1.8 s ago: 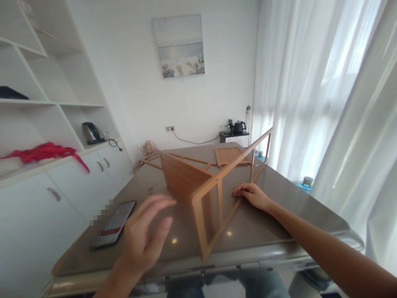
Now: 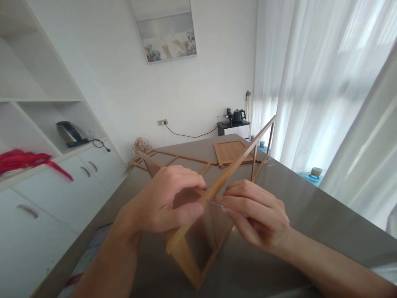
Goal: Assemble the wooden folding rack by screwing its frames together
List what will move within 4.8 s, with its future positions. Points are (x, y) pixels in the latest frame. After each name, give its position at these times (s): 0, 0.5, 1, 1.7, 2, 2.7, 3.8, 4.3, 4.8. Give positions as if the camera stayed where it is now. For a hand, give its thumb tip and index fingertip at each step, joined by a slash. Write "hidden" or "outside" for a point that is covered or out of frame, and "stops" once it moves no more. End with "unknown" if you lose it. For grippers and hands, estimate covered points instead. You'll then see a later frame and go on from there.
wooden ladder-shaped side frame: (226, 176) (218, 175) (216, 177) (213, 180) (211, 181) (209, 181) (208, 183) (210, 184) (227, 195)
wooden shelf panel: (185, 200) (175, 199) (175, 199) (174, 199) (174, 200) (173, 200) (173, 199) (140, 174) (142, 188)
small metal screw: (216, 204) (203, 200) (203, 203) (202, 203) (201, 204) (201, 206) (202, 204) (201, 204) (226, 214)
left hand: (205, 202)/(202, 203) (189, 204)/(192, 208) (189, 208)/(190, 209) (188, 210)/(188, 209) (188, 210)/(192, 208) (186, 209)/(189, 207) (190, 207)/(184, 208) (189, 208)/(186, 208) (211, 210)/(204, 223)
right hand: (225, 208)/(216, 207) (218, 204)/(207, 206) (220, 205)/(205, 205) (220, 203)/(204, 205) (216, 204)/(208, 209) (211, 217)/(203, 219) (210, 211)/(207, 215) (211, 212)/(208, 218) (232, 224)/(232, 229)

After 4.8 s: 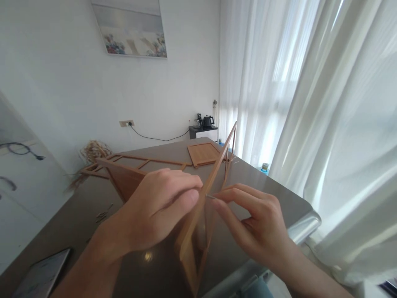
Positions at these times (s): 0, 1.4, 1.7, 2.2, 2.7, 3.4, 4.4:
left hand: (200, 193)/(193, 207) (196, 190)/(202, 200) (199, 193)/(202, 199) (199, 193)/(200, 202) (198, 193)/(200, 202) (201, 199)/(216, 179) (202, 201)/(217, 182)
right hand: (216, 203)/(215, 208) (215, 202)/(225, 223) (216, 202)/(230, 225) (214, 202)/(231, 228) (214, 203)/(235, 230) (215, 202)/(217, 217) (214, 201)/(227, 227)

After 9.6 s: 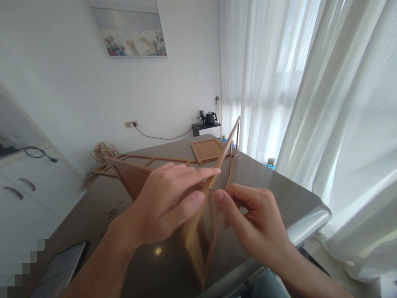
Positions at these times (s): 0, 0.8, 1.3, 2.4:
wooden ladder-shaped side frame: (213, 177) (214, 177) (214, 177) (223, 170)
wooden shelf panel: (136, 179) (136, 179) (137, 179) (149, 181)
left hand: (203, 192)/(222, 174) (204, 192)/(221, 174) (204, 192)/(222, 174) (213, 232)/(229, 178)
right hand: (216, 193)/(228, 221) (216, 192)/(229, 222) (217, 191)/(229, 221) (230, 195)/(229, 209)

